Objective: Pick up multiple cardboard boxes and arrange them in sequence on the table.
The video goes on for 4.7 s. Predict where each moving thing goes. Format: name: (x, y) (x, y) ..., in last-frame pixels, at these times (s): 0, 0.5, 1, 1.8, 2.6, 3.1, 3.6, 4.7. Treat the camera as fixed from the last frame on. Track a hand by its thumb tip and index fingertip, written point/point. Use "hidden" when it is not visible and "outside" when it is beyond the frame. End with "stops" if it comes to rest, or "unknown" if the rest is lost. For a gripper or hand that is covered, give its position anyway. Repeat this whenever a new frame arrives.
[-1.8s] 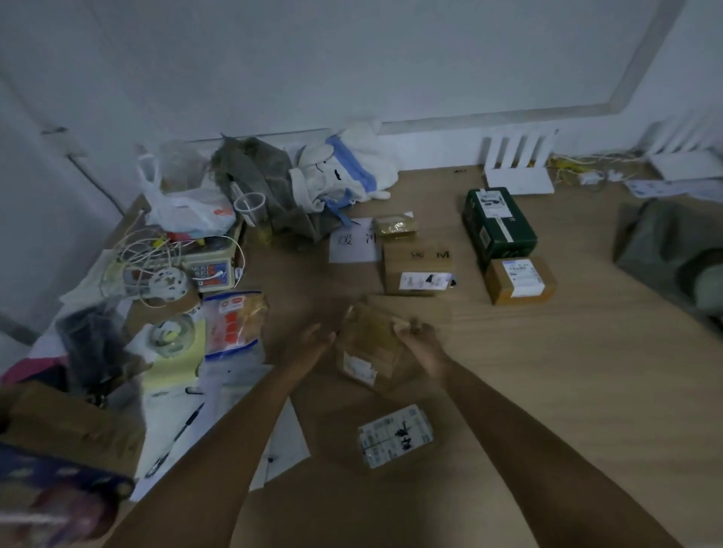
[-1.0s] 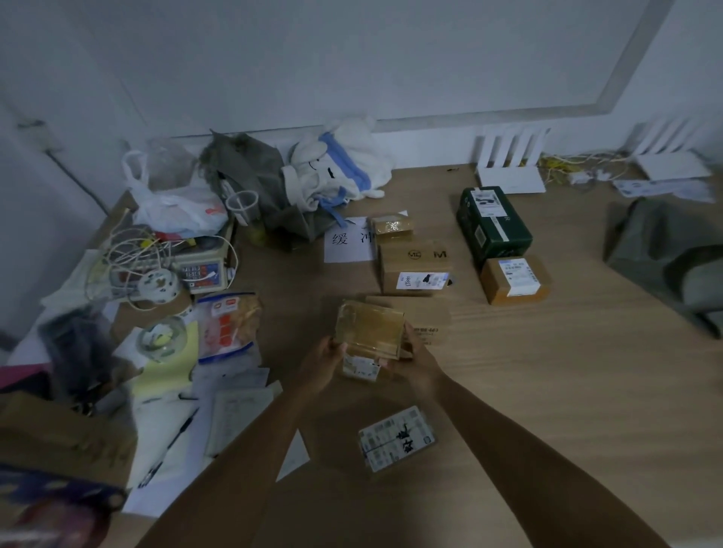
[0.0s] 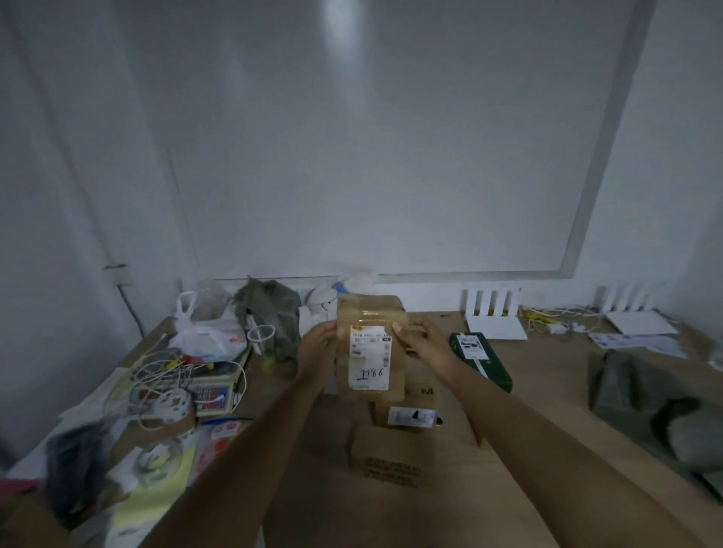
taped cardboard box with blue number on label: (371, 349) (373, 322) (400, 324) (524, 344) (563, 335) (603, 337) (583, 339) (527, 359)
left hand: (339, 331)/(349, 334) (336, 298)/(342, 300) (371, 309)/(377, 305) (487, 330)/(500, 332) (533, 325)/(539, 332) (577, 328)/(578, 338) (563, 337)/(565, 340) (513, 357)/(508, 356)
right hand: (394, 327)/(401, 326) (397, 307)/(395, 292) (423, 310)/(416, 302) (543, 326)/(534, 321) (587, 326)/(575, 321) (615, 332)/(602, 332) (592, 337)/(585, 337) (534, 354)/(528, 358)

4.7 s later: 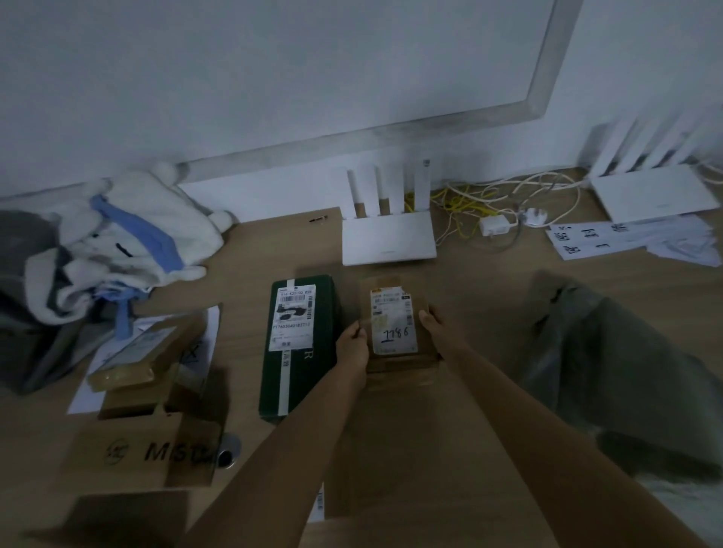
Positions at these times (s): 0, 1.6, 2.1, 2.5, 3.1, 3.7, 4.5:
left hand: (362, 333)/(364, 321) (37, 391)/(74, 359) outside outside outside outside outside
right hand: (416, 309)/(415, 307) (227, 303)/(258, 281) outside outside outside outside outside

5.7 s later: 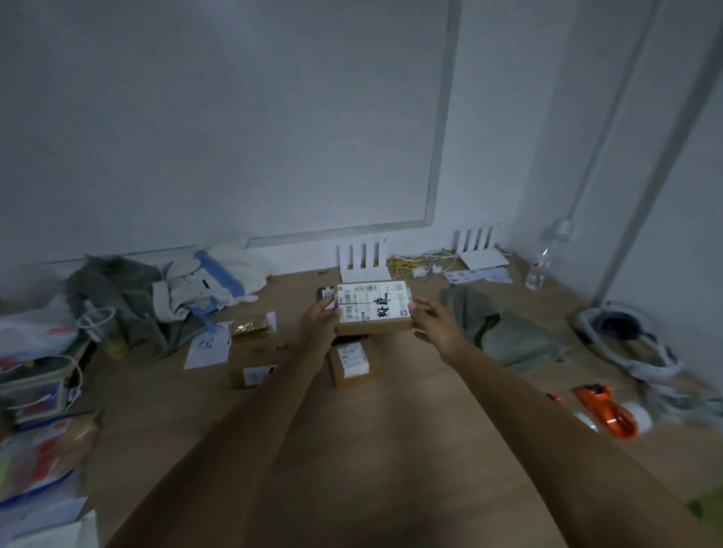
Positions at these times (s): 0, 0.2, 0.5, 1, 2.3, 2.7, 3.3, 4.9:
small flat cardboard box with large label: (372, 307) (379, 298) (381, 299) (401, 305) (398, 329) stops
left hand: (339, 310)/(334, 297) (347, 301)/(343, 289) (352, 300)/(349, 289) (377, 309)/(372, 302) (383, 330)/(379, 328) (382, 336)/(375, 331) (354, 294)/(351, 296) (158, 388)/(153, 386)
right hand: (411, 304)/(412, 299) (415, 298)/(418, 288) (415, 299)/(418, 292) (433, 307)/(427, 301) (417, 331)/(411, 329) (412, 330)/(410, 332) (413, 293)/(413, 292) (254, 376)/(259, 377)

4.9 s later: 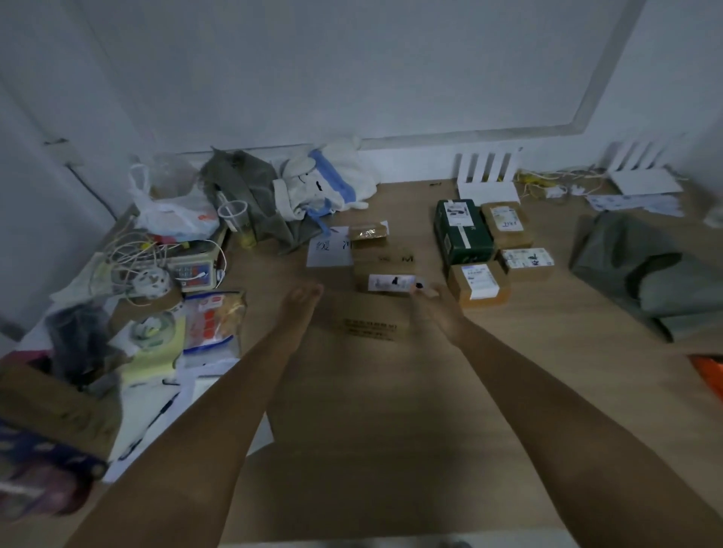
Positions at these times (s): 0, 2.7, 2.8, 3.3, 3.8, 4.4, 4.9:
long narrow cardboard box with printed text: (371, 318) (312, 238) (298, 245) (329, 240) (353, 234) (341, 217) (342, 218)
left hand: (320, 286)/(310, 282) (284, 229)/(276, 235) (280, 241)/(272, 247) (304, 230)/(316, 228) (321, 202)/(340, 219) (334, 234)/(317, 206) (332, 245)/(302, 200)
right hand: (414, 288)/(417, 290) (360, 221)/(355, 221) (349, 232)/(348, 231) (337, 238)/(341, 226) (375, 207)/(369, 206) (361, 228)/(359, 206) (353, 223)/(375, 206)

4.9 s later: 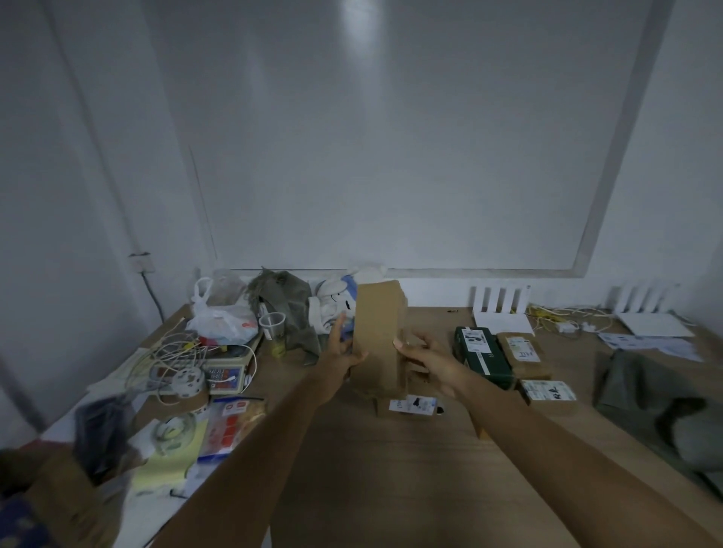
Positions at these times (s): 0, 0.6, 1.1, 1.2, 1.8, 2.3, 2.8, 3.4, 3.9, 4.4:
long narrow cardboard box with printed text: (378, 338) (383, 346) (383, 348) (386, 348) (389, 348) (415, 353) (490, 405) (555, 423) (596, 427) (578, 435)
left hand: (371, 360)/(348, 320) (378, 349)/(365, 331) (364, 354)/(368, 347) (363, 357)/(365, 343) (403, 362)/(357, 330) (407, 361)/(409, 347) (480, 401)/(484, 401) (548, 418)/(552, 418) (596, 420)/(595, 424) (578, 428)/(580, 430)
right hand: (391, 343)/(406, 330) (400, 349)/(408, 336) (409, 341)/(408, 326) (404, 344)/(411, 333) (407, 342)/(403, 341) (437, 349)/(431, 336) (508, 395)/(501, 382) (573, 414)/(566, 403) (621, 422)/(607, 415) (598, 429)/(586, 423)

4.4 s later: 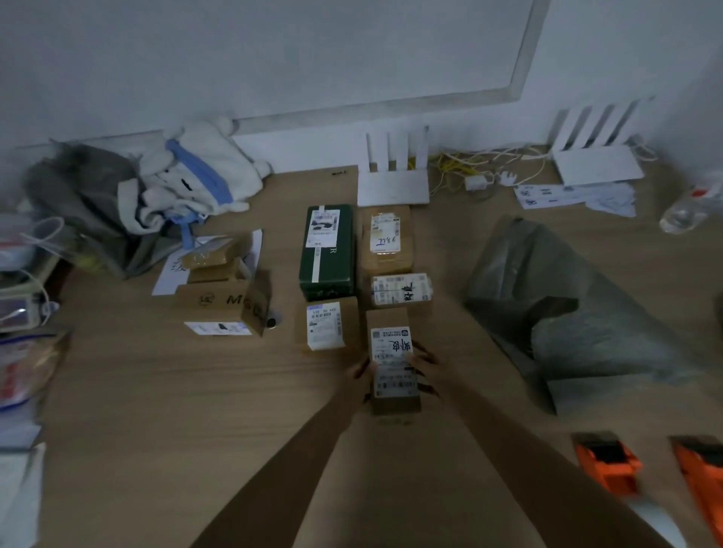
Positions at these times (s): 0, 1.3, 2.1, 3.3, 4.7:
cardboard box with round logo and letters: (221, 308) (221, 308) (221, 308) (208, 307) outside
left hand: (377, 366)/(385, 363) (196, 331)/(208, 326) (65, 330)/(80, 324) (167, 309)/(178, 303) outside
right hand: (409, 360)/(403, 349) (306, 297)/(330, 289) (172, 298)/(213, 294) (222, 304)/(219, 297) outside/(17, 220)

